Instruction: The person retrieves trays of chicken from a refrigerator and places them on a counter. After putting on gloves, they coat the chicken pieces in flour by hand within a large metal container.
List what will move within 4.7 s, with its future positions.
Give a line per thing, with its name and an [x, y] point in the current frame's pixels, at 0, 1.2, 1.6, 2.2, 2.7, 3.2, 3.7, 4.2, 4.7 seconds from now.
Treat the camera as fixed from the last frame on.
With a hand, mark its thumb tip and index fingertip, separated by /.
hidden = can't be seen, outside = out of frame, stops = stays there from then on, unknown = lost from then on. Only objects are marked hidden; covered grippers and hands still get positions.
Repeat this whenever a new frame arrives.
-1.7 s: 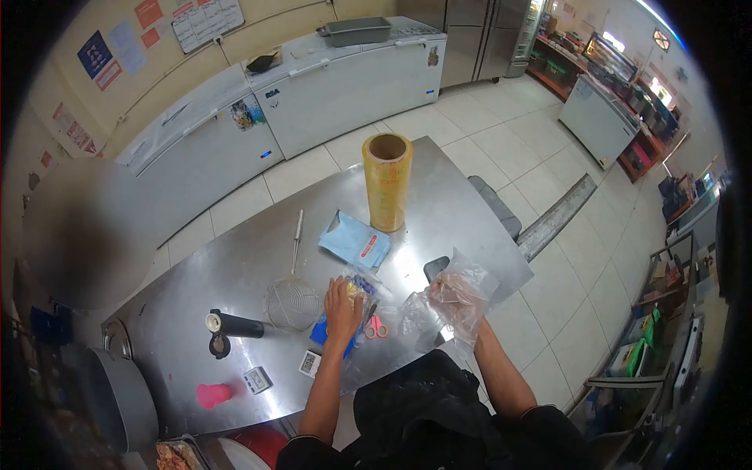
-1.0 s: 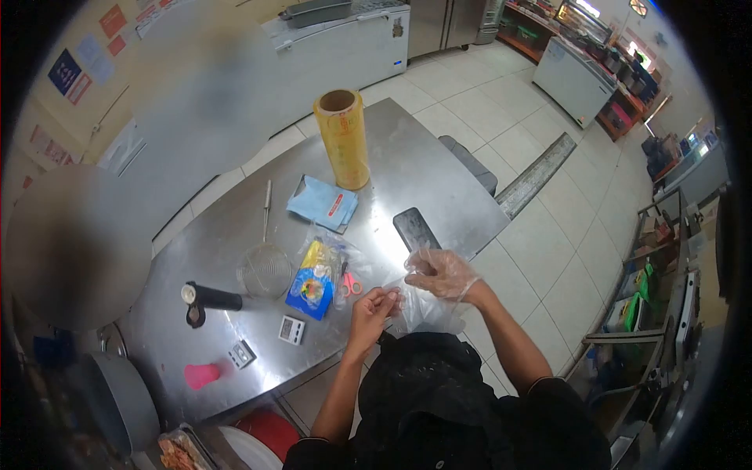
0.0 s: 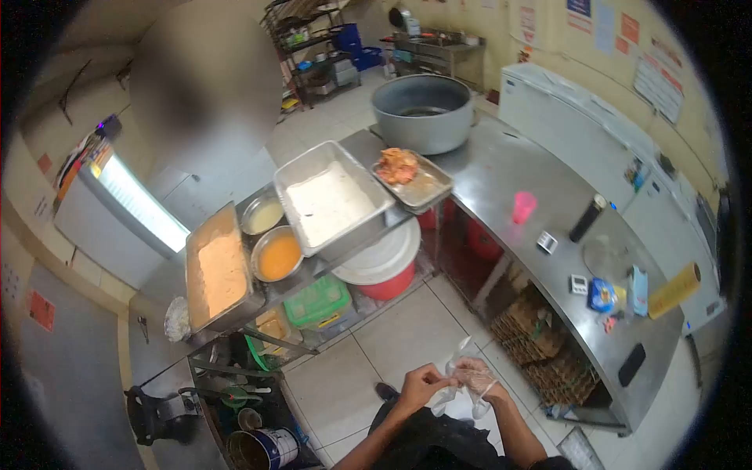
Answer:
yellowish raw chicken piece: [402, 159] [402, 159] [402, 159] [402, 159] [391, 156] [390, 154] [364, 143] [337, 160] [326, 168]
left hand: [448, 380]/[438, 381] [287, 192]/[309, 185] [273, 194]/[291, 181] [293, 179]/[298, 184] [310, 182]/[319, 184] [325, 183]/[332, 186] [337, 173]/[339, 173] [332, 165]/[329, 169] [320, 175]/[329, 182]
right hand: [454, 372]/[454, 373] [316, 187]/[313, 176] [310, 203]/[307, 199] [343, 176]/[342, 180] [390, 147]/[394, 142] [388, 146]/[388, 142] [358, 127]/[359, 131] [345, 134]/[339, 142] [327, 163]/[330, 166]

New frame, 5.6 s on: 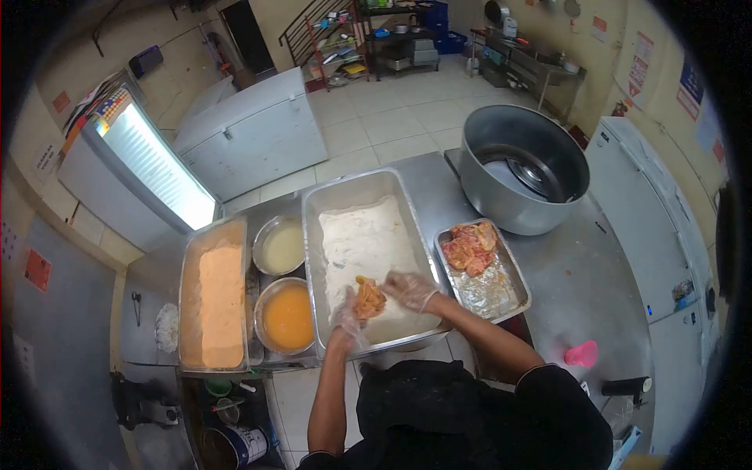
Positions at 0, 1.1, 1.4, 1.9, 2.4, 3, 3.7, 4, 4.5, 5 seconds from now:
yellowish raw chicken piece: [369, 298] [356, 285] stops
rounded pink raw chicken piece: [461, 251] [459, 244] [420, 258] [374, 290] [376, 305] [371, 299] [385, 292] stops
left hand: [354, 293]/[365, 298] [390, 311]/[388, 302] [407, 277]/[395, 265] [377, 286]/[369, 286] [370, 295]/[359, 285] [383, 298]/[363, 284] [285, 308]/[306, 289] [304, 308]/[315, 287] [322, 286]/[316, 271] [313, 242]/[317, 236]
right hand: [388, 283]/[395, 282] [455, 242]/[458, 244] [430, 257]/[430, 246] [374, 264]/[374, 277] [368, 267]/[358, 276] [392, 257]/[387, 275] [403, 253]/[412, 253] [364, 332]/[365, 318] [351, 324]/[353, 311] [430, 269]/[430, 266]

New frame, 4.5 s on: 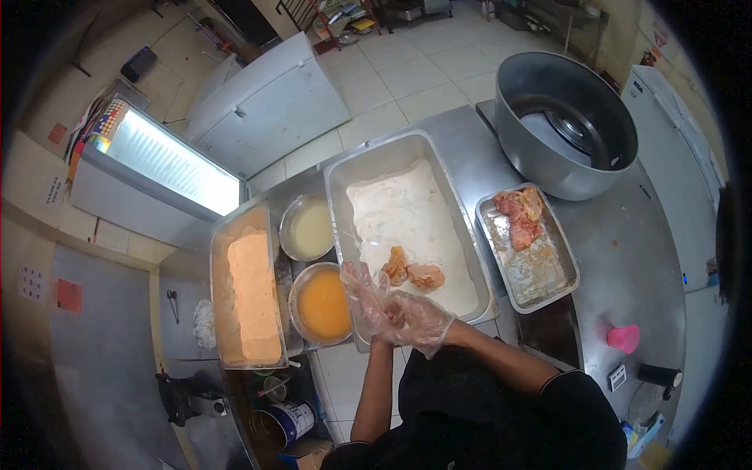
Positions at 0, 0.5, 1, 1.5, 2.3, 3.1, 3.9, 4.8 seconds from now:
long red raw chicken piece: [523, 233] [523, 233] [523, 232] [523, 217] [413, 249] [400, 249] [396, 272] [386, 281]
raw chicken piece with loose yellow skin: [519, 203] [519, 203] [519, 203] [519, 203] [519, 203] [519, 203] [519, 203] [502, 193]
left hand: [354, 288]/[346, 267] [339, 235]/[344, 224] [476, 223]/[471, 208] [514, 221]/[510, 211] [380, 276]/[390, 267] [399, 257]/[386, 242] [384, 265]/[403, 256] [401, 268]/[389, 261]
right hand: [388, 334]/[390, 316] [476, 261]/[476, 256] [529, 222]/[533, 220] [534, 212]/[523, 207] [424, 258]/[432, 252] [399, 245]/[411, 246] [405, 259]/[398, 250] [502, 191]/[499, 184]

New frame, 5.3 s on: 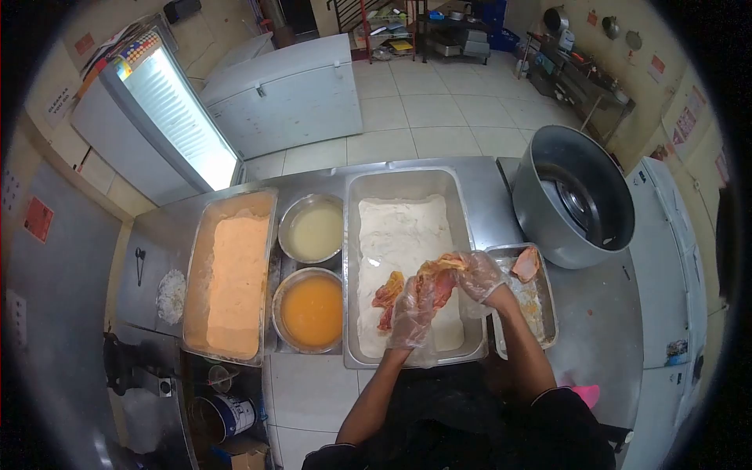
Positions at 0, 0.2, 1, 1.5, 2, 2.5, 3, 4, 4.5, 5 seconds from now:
raw chicken piece with loose yellow skin: [441, 277] [437, 294] [407, 286] [399, 296] [394, 294] [383, 297] [393, 294] [378, 287] [387, 264] [387, 264]
pink-orange raw chicken piece: [525, 264] [525, 264] [525, 264] [525, 264] [525, 264] [525, 264] [525, 264] [526, 262] [526, 264] [458, 283]
left hand: [432, 299]/[422, 278] [422, 312]/[419, 292] [402, 294]/[411, 294] [392, 285]/[390, 278] [384, 286]/[390, 285] [377, 290]/[382, 290] [409, 295]/[407, 288] [377, 293]/[363, 276] [368, 300]/[368, 292] [444, 297]/[445, 285]
right hand: [456, 269]/[449, 260] [466, 239]/[464, 242] [417, 284]/[411, 280] [408, 311]/[417, 300] [412, 301]/[410, 294] [398, 299]/[405, 288] [405, 312]/[406, 306] [524, 261]/[531, 251] [522, 261]/[525, 258] [474, 274]/[470, 263]

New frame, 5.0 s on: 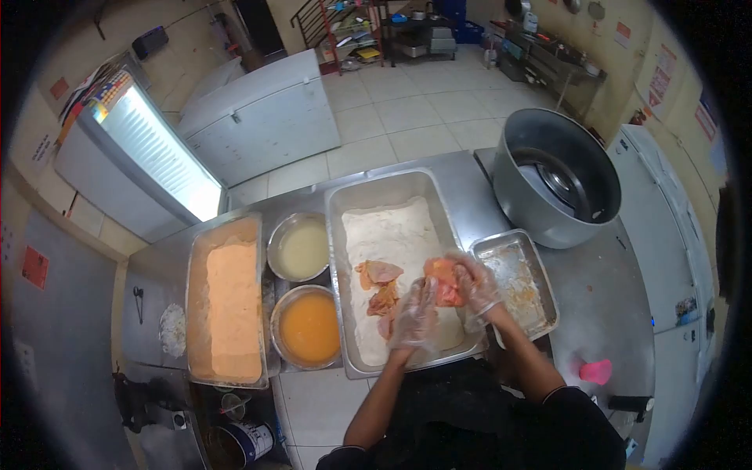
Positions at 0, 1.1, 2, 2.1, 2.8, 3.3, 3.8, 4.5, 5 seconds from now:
pink-orange raw chicken piece: [444, 281] [402, 279] [405, 281] [403, 280] [403, 301] [403, 303] [401, 297] [393, 280] [393, 280]
left hand: [432, 297]/[432, 284] [398, 281]/[398, 277] [403, 299]/[390, 280] [398, 298]/[385, 278] [378, 291]/[376, 290] [392, 303]/[395, 297] [390, 294]/[388, 286] [382, 304]/[366, 308] [400, 309]/[400, 303]
right hand: [458, 269]/[454, 259] [410, 274]/[404, 270] [390, 275]/[396, 285] [393, 271]/[395, 282] [394, 282]/[390, 289] [395, 280]/[386, 293] [390, 271]/[385, 291] [412, 254]/[410, 238] [415, 309]/[413, 312]

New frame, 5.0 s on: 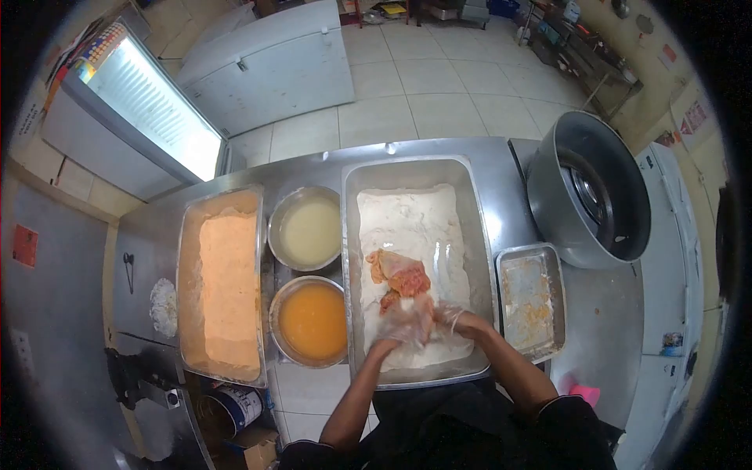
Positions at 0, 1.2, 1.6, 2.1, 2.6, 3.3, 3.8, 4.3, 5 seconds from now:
left hand: [415, 319]/[415, 309] [394, 301]/[387, 292] [414, 296]/[396, 291] [392, 307]/[376, 307] [419, 306]/[403, 290] [412, 317]/[399, 297] [400, 281]/[381, 264] [389, 286]/[381, 290] [399, 298]/[391, 280]
right hand: [429, 316]/[426, 317] [429, 267]/[429, 251] [388, 277]/[392, 259] [372, 258]/[378, 243] [441, 269]/[439, 260] [419, 303]/[429, 288] [405, 271]/[411, 247] [427, 256]/[429, 250] [431, 287]/[435, 266]

